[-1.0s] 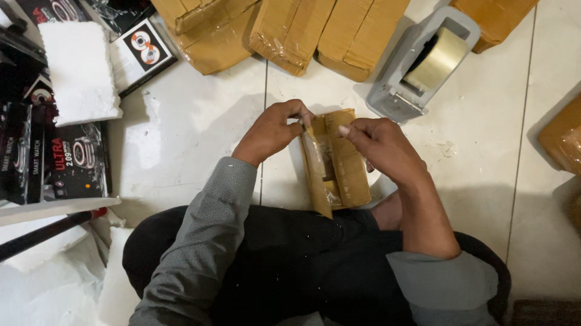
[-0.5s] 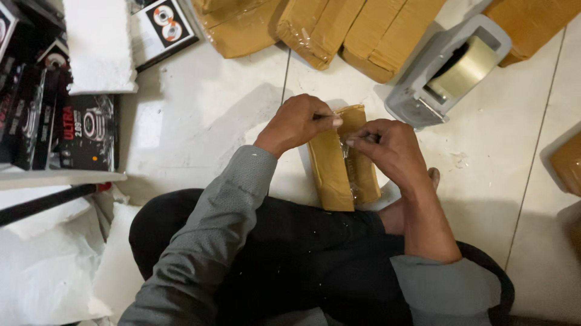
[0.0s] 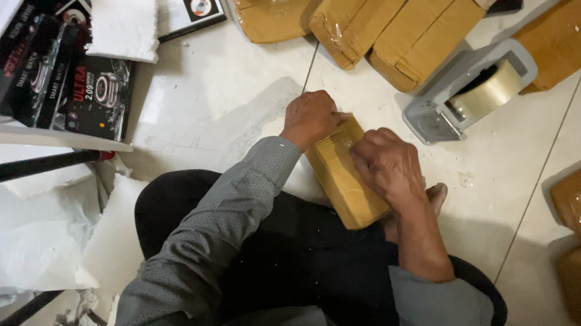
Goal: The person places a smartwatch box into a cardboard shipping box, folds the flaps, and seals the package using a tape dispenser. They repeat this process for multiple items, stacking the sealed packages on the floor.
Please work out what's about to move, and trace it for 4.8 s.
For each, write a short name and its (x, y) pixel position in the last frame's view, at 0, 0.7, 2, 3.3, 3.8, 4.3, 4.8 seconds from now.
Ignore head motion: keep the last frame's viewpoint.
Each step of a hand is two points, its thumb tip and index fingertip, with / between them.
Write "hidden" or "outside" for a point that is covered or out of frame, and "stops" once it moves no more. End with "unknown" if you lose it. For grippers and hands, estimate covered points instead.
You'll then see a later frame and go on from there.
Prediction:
small brown cardboard shipping box: (348, 172) (327, 127) (434, 98) (450, 106) (385, 126) stops
scrap of clear tape: hidden hidden (370, 95) (285, 41) (374, 83) (385, 119) (377, 122)
left hand: (347, 118)/(328, 119) (327, 72)/(309, 82) (364, 99)/(365, 101) (277, 47)/(265, 35) (362, 88)/(376, 67) (379, 115)/(379, 109) (378, 109)/(376, 112)
right hand: (355, 156)/(357, 152) (447, 142)/(463, 166) (396, 119)/(402, 107) (440, 93)/(432, 96) (397, 105)/(393, 106) (377, 123)/(378, 119) (371, 130)/(380, 123)

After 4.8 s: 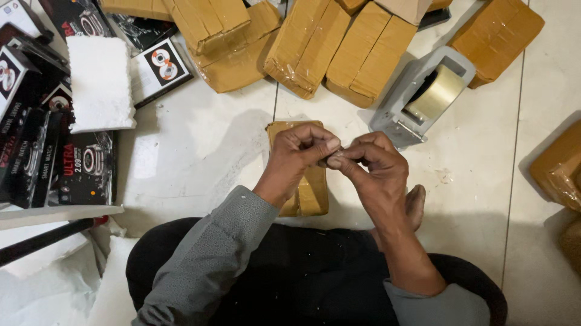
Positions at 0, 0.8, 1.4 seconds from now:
scrap of clear tape: (337, 152) (339, 144) (304, 131)
left hand: (335, 141)/(336, 142) (337, 143)/(340, 136) (297, 117)/(303, 116)
right hand: (333, 160)/(339, 152) (345, 147)/(348, 141) (331, 167)/(345, 134)

